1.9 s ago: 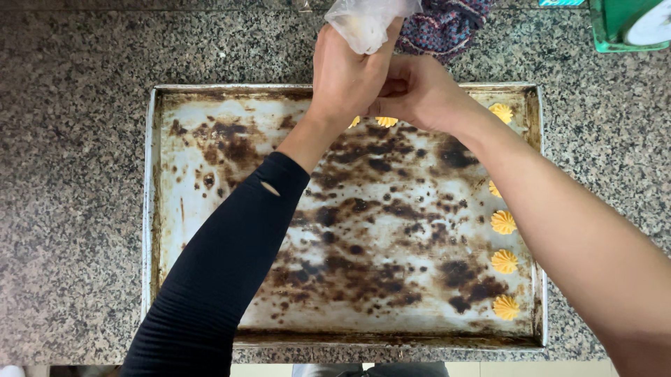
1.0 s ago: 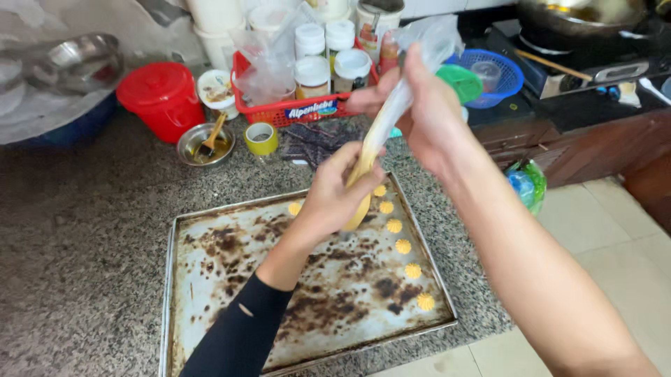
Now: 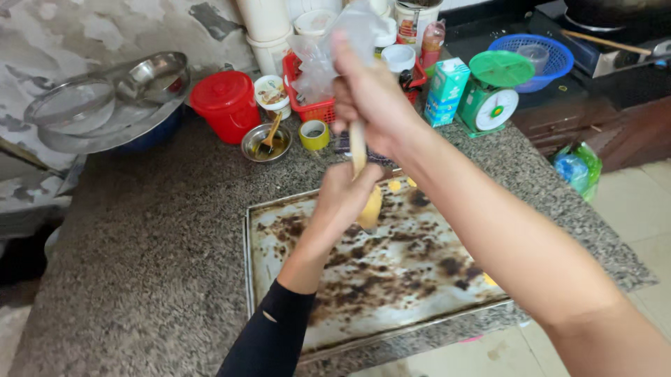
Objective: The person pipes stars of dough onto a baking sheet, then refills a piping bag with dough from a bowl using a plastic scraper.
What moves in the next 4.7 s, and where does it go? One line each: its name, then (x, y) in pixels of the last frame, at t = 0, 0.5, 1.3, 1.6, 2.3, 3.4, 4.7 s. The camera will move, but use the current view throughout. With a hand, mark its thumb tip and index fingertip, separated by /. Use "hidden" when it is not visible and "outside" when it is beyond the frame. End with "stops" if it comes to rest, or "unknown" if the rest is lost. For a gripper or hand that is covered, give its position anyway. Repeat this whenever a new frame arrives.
clear plastic piping bag with yellow dough: (359, 147) (313, 156) (303, 173) (306, 170) (316, 174) (319, 174) (283, 160)
left hand: (373, 167)/(384, 174) (328, 155)/(347, 129) (324, 166)/(329, 169) (329, 159)/(333, 167) (335, 164)/(333, 171) (336, 165)/(333, 167) (312, 151)/(321, 162)
right hand: (342, 39)/(348, 85) (306, 129)/(310, 139) (324, 211)/(329, 197) (329, 207)/(342, 198) (335, 212)/(334, 202) (333, 214)/(334, 204) (309, 196)/(312, 189)

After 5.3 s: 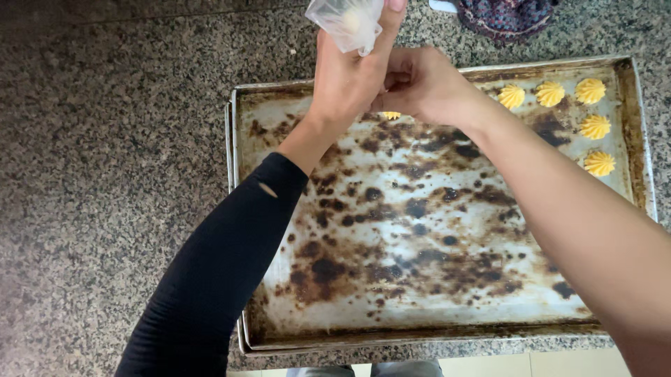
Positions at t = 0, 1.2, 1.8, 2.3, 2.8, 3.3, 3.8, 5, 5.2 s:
clear plastic piping bag with yellow dough: (351, 23) (354, 22) (355, 18) outside (321, 24) (326, 27) (329, 27) (296, 53) outside
left hand: (396, 10)/(392, 19) (395, 9)/(386, 24) (396, 3)/(389, 15) outside/(359, 30) (348, 15)/(345, 58) (353, 17)/(345, 52) (355, 16)/(342, 58) outside/(305, 30) outside/(298, 37)
right hand: (373, 103)/(374, 86) (366, 102)/(366, 85) (364, 101)/(364, 80) (335, 93)/(343, 78) (339, 107)/(340, 92) (335, 110)/(341, 98) (335, 107)/(339, 96) (302, 84)/(299, 56) (298, 93)/(302, 74)

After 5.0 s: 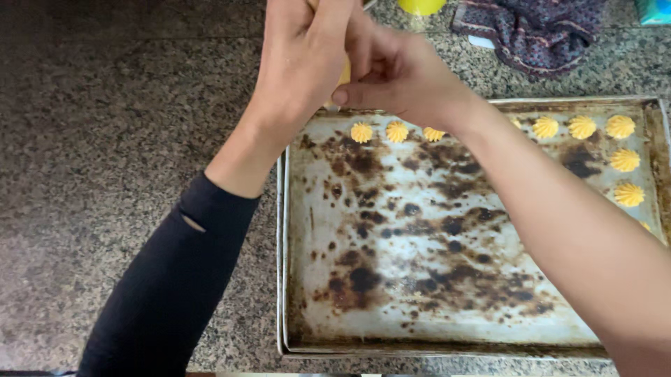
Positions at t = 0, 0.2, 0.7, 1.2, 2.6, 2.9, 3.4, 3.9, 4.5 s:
clear plastic piping bag with yellow dough: (343, 69) (303, 8) (315, 31) (316, 34) outside outside outside outside outside
left hand: outside/(355, 49) outside/(342, 55) (341, 20)/(339, 60) (341, 21)/(332, 64) outside (483, 28)/outside outside outside outside
right hand: (341, 98)/(342, 72) (331, 107)/(336, 90) (332, 116)/(338, 106) (330, 116)/(335, 105) (352, 57)/(340, 23) outside outside outside unknown

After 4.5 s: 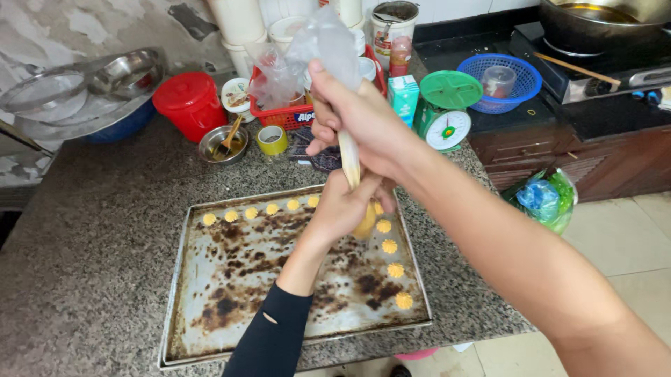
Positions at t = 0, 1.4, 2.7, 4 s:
clear plastic piping bag with yellow dough: (350, 157) (326, 160) (356, 169) (357, 169)
left hand: (380, 171)/(391, 182) (356, 149)/(358, 167) (370, 159)/(369, 174) (371, 160)/(368, 173)
right hand: (311, 66)/(324, 106) (356, 207)/(352, 185) (365, 214)/(367, 206) (365, 213)/(365, 205)

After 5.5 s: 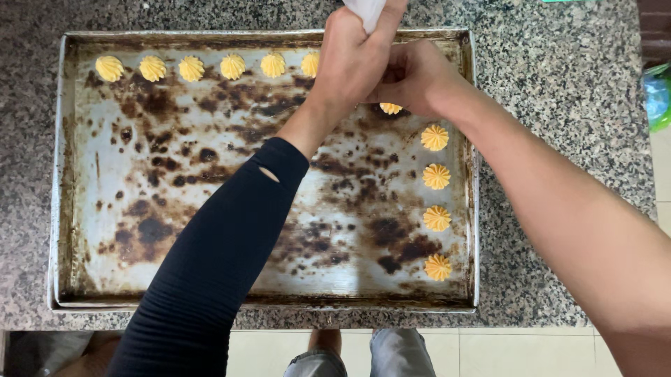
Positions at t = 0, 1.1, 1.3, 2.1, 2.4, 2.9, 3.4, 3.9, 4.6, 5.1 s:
clear plastic piping bag with yellow dough: (366, 13) (367, 11) outside (321, 12) (326, 15) (327, 17) (329, 17) (330, 17) outside (285, 16)
left hand: outside/(389, 33) outside/(388, 33) outside/(390, 14) outside/(342, 42) (350, 2)/(340, 50) (349, 2)/(342, 47) outside/(336, 45) outside/(335, 47) outside/(293, 21) outside/(304, 41)
right hand: (367, 96)/(372, 84) (366, 95)/(374, 85) (365, 86)/(367, 72) (331, 97)/(344, 86) (332, 99)/(346, 91) (334, 100)/(345, 90) (336, 98)/(346, 88) (336, 96)/(346, 87) (296, 78)/(308, 74) (302, 94)/(311, 84)

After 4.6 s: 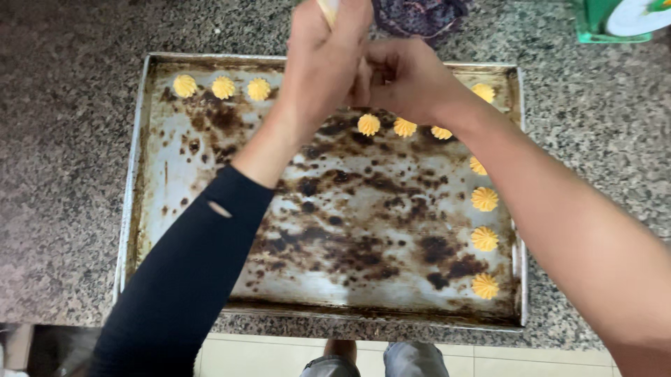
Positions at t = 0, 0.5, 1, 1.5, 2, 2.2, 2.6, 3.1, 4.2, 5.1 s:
clear plastic piping bag with yellow dough: (330, 12) (341, 35) (343, 37) (340, 35) (340, 34) (339, 35) outside outside (352, 13) outside
left hand: outside/(360, 43) (366, 21)/(358, 60) (368, 25)/(354, 64) (366, 22)/(353, 58) (366, 20)/(352, 57) (364, 21)/(352, 59) outside/(357, 14) (513, 60)/outside (344, 57)/(369, 90) (311, 5)/outside
right hand: (348, 95)/(361, 92) (347, 109)/(354, 99) (348, 110)/(362, 102) (346, 107)/(356, 97) (347, 107)/(359, 98) (344, 107)/(356, 98) (352, 88)/(357, 62) outside outside outside

